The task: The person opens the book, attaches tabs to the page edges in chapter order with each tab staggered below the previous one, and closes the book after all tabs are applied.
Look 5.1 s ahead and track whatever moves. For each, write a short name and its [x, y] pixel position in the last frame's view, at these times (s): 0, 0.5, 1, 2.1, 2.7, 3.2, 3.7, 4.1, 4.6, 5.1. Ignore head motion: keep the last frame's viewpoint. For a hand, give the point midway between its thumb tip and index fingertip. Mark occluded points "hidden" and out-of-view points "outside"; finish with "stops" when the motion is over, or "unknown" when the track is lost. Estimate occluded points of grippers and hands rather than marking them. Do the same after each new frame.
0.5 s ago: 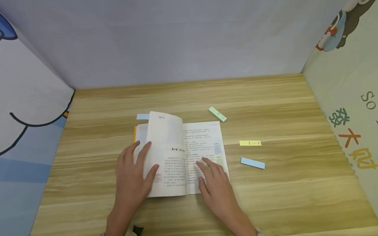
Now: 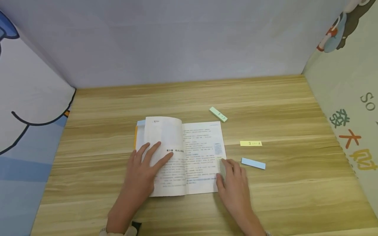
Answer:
single blue labeled tab: [144, 123] [141, 127] stops
left hand: [160, 160] [159, 160] [168, 162] [180, 166] [179, 166] [177, 160] [176, 161] [176, 162] [172, 163] [166, 161]
right hand: [216, 164] [218, 163] [218, 164] [210, 161] [197, 165] [190, 169] [185, 172] [183, 174] [187, 171] [190, 171]

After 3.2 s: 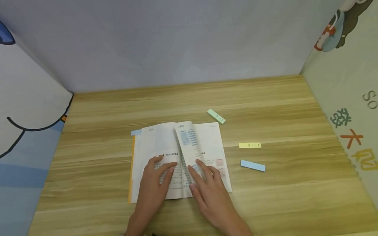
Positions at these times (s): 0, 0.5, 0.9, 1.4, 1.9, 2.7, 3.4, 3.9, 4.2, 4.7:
left hand: [174, 164] [173, 164] [173, 166] [169, 166] [163, 165] [148, 160] [159, 155] [164, 153] [169, 155] [176, 160]
right hand: [187, 172] [182, 175] [180, 178] [184, 174] [188, 174] [175, 179] [167, 179] [170, 179] [191, 170] [216, 165]

